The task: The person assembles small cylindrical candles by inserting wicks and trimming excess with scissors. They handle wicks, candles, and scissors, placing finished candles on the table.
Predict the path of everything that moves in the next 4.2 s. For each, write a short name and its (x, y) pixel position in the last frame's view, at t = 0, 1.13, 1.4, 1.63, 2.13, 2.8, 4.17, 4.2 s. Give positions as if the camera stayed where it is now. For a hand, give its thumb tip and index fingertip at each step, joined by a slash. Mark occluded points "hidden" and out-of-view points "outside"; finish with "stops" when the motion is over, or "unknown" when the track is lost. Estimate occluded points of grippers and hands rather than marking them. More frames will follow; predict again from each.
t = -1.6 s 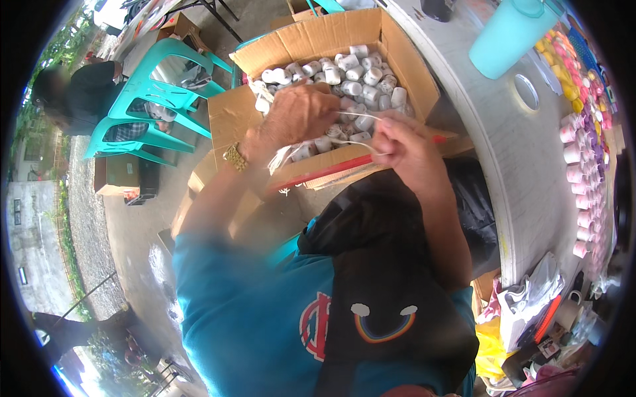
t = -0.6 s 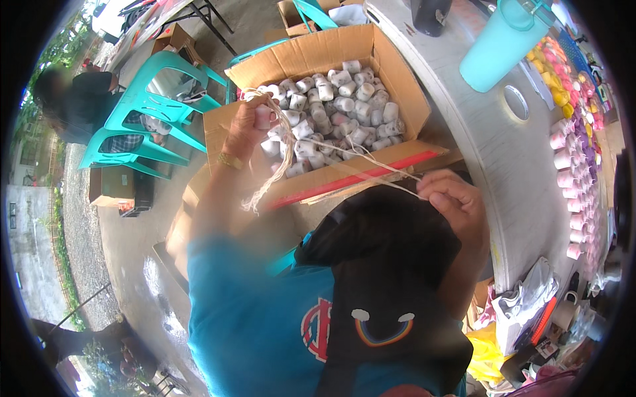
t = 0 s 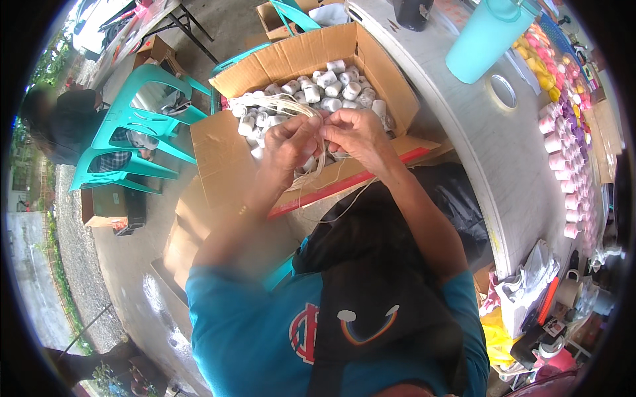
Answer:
bundle of cream wick strings: (310, 117) (307, 128) (305, 132) (296, 129) (270, 147) (251, 130) (275, 123) (277, 120)
single cream wick string: (348, 206) (348, 211) (348, 211) (347, 211) (310, 122) (412, 196) (441, 279) (441, 276)
left hand: (314, 119)/(323, 127) (312, 130)/(312, 139) (310, 134)/(310, 142) (305, 138)/(309, 137) (247, 118)/(254, 129) (201, 106)/(201, 111) (242, 73)/(242, 64) (239, 70)/(242, 60)
right hand: (322, 131)/(324, 135) (321, 129)/(320, 135) (318, 134)/(318, 140) (322, 127)/(320, 132) (359, 131)/(356, 140) (557, 319)/(565, 312) (520, 365)/(517, 360) (520, 365)/(517, 360)

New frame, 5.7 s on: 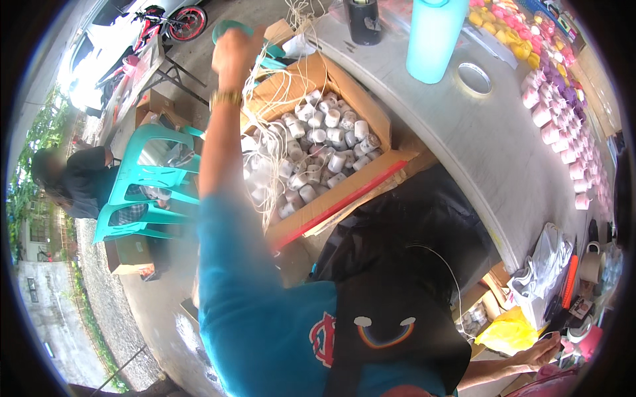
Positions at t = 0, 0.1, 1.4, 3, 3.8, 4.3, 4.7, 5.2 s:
bundle of cream wick strings: (270, 124) (272, 126) (254, 170) (181, 153) (231, 188) stops
single cream wick string: (452, 276) (452, 275) (448, 263) (443, 263) (448, 273) (497, 287) (478, 261) (480, 246)
small pale pink candle: hidden hidden hidden (149, 149) (303, 225) (464, 287) (472, 203) (489, 178)
left hand: (262, 32)/(243, 42) (257, 61)/(227, 71) (227, 161)/(221, 162) (156, 142)/(156, 134) (281, 273)/(261, 270) (504, 285)/(498, 301) (510, 170)/(497, 195) (529, 162)/(513, 179)
right hand: (558, 339)/(559, 333) (559, 333)/(560, 328) (571, 308)/(562, 303) (552, 285)/(547, 274) (549, 290)/(546, 278) (475, 300)/(482, 297) (463, 327)/(462, 331) (418, 355)/(419, 356)

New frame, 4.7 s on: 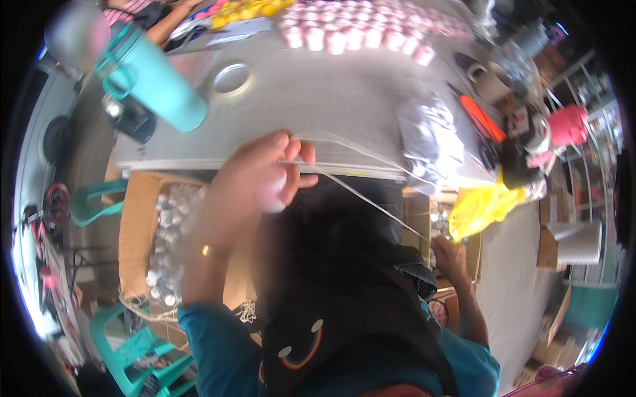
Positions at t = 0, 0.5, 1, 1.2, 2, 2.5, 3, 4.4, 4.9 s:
single cream wick string: (368, 201) (331, 204) (392, 223) (396, 214) (384, 178) (373, 180) (369, 183) hidden (345, 196)
small pale pink candle: (272, 191) (282, 148) (306, 155) (316, 157) (355, 169) (355, 174) (359, 182) (348, 191) (327, 167)
left hand: (280, 129)/(290, 158) (301, 96)/(309, 123) (391, 163)/(393, 158) (398, 173)/(398, 159) (359, 175)/(357, 139) (355, 187)/(363, 154) (343, 185)/(368, 159) (353, 217)/(339, 145) (308, 158)/(328, 138)
right hand: (433, 244)/(436, 247) (436, 287)/(437, 287) (405, 156)/(402, 143) (415, 152)/(404, 151) (388, 177)/(390, 169) (379, 186)/(380, 176) (376, 190)/(378, 178) (372, 196)/(374, 182) (351, 206)/(353, 193)

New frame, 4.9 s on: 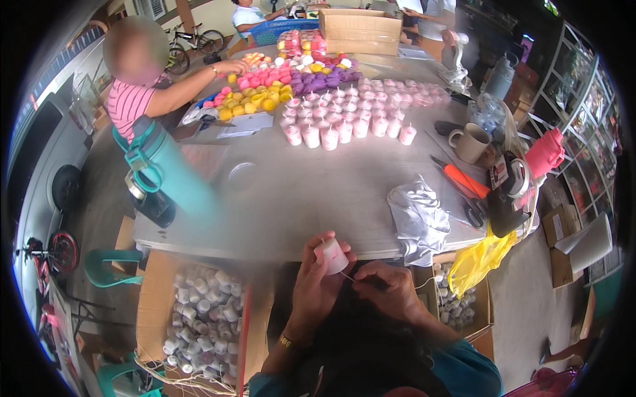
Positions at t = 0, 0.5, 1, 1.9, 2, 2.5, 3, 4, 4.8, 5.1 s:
single cream wick string: (350, 278) (358, 297) (364, 300) (358, 297) (357, 298) (350, 302) (355, 299) (346, 302) stops
small pale pink candle: (332, 257) (339, 277) (346, 288) hidden hidden hidden hidden hidden hidden hidden
left hand: (316, 252)/(331, 233) (335, 261)/(348, 257) (347, 276)/(354, 279) (347, 274)/(344, 271) (346, 273)/(343, 270) (346, 278)/(345, 273) (342, 270)/(342, 264) (337, 270)/(342, 268) (334, 281)/(333, 281) (329, 279)/(328, 279)
right hand: (355, 285)/(356, 274) (365, 265)/(366, 254) (366, 254)/(367, 251) (351, 275)/(353, 265) (352, 274)/(352, 263) (356, 277)/(354, 276) (354, 270)/(354, 264) (347, 272)/(347, 267) (357, 276)/(367, 271) (354, 277)/(366, 272)

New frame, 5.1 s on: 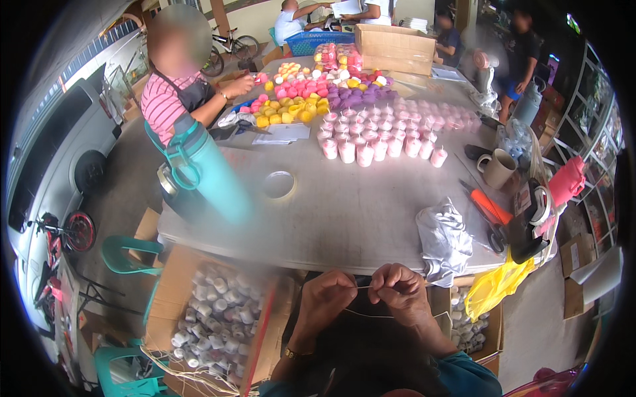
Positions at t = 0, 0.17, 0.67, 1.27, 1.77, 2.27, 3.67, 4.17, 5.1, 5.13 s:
single cream wick string: (366, 315) (366, 315) (364, 310) (366, 311) (365, 309) (423, 312) hidden hidden (383, 287) (383, 287)
small pale pink candle: hidden hidden hidden hidden hidden (364, 296) (359, 297) (365, 294) (369, 310) (369, 310)
left hand: (353, 292)/(352, 291) (349, 291)/(349, 289) (353, 294)/(351, 293) (353, 291)/(353, 293) (350, 291)/(351, 295) (380, 298)/(370, 275) (371, 305)/(374, 283) (389, 298)/(378, 278) (390, 317)/(388, 311) (390, 318)/(388, 311)
right hand: (377, 291)/(390, 287) (376, 291)/(388, 288) (367, 297)/(370, 287) (370, 295)/(380, 288) (374, 300)/(382, 297) (356, 308)/(351, 296) (434, 275)/(417, 261) (413, 281)/(396, 258) (419, 281)/(406, 289) (419, 281)/(405, 289)

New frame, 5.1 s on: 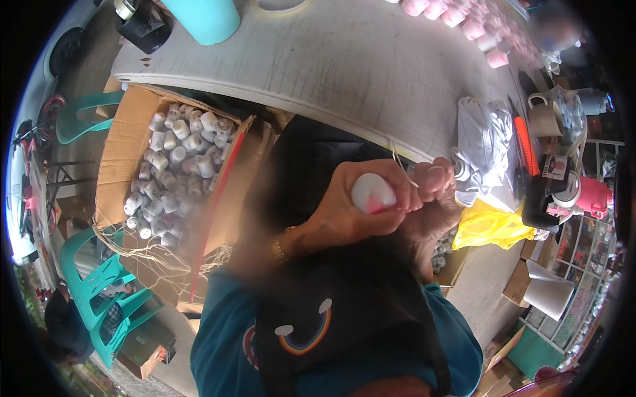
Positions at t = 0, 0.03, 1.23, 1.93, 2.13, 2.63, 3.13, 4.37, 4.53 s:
single cream wick string: (402, 169) (402, 169) (402, 166) (409, 197) (400, 194) (394, 203) (413, 209) (403, 217) (404, 217)
small pale pink candle: (374, 195) (374, 194) (377, 197) (371, 231) (355, 233) (355, 269) (313, 167) (392, 168) (395, 165)
black-handled scissors: (521, 184) (521, 184) (521, 184) (521, 184) (521, 184) (521, 184) hidden (486, 185) (535, 215)
left hand: (400, 217)/(402, 207) (400, 218)/(401, 208) (387, 212)/(404, 193) (340, 226)/(390, 218) (334, 230)/(377, 225) (344, 274)/(369, 269) (329, 193)/(329, 144) (409, 177)/(407, 161) (409, 172)/(404, 156)
right hand: (451, 182)/(428, 183) (451, 183)/(427, 184) (456, 186)/(424, 180) (452, 198)/(426, 212) (444, 198)/(419, 218) (413, 248)/(394, 261) (518, 167)/(519, 164) (497, 185)/(514, 174) (540, 200)/(559, 183)

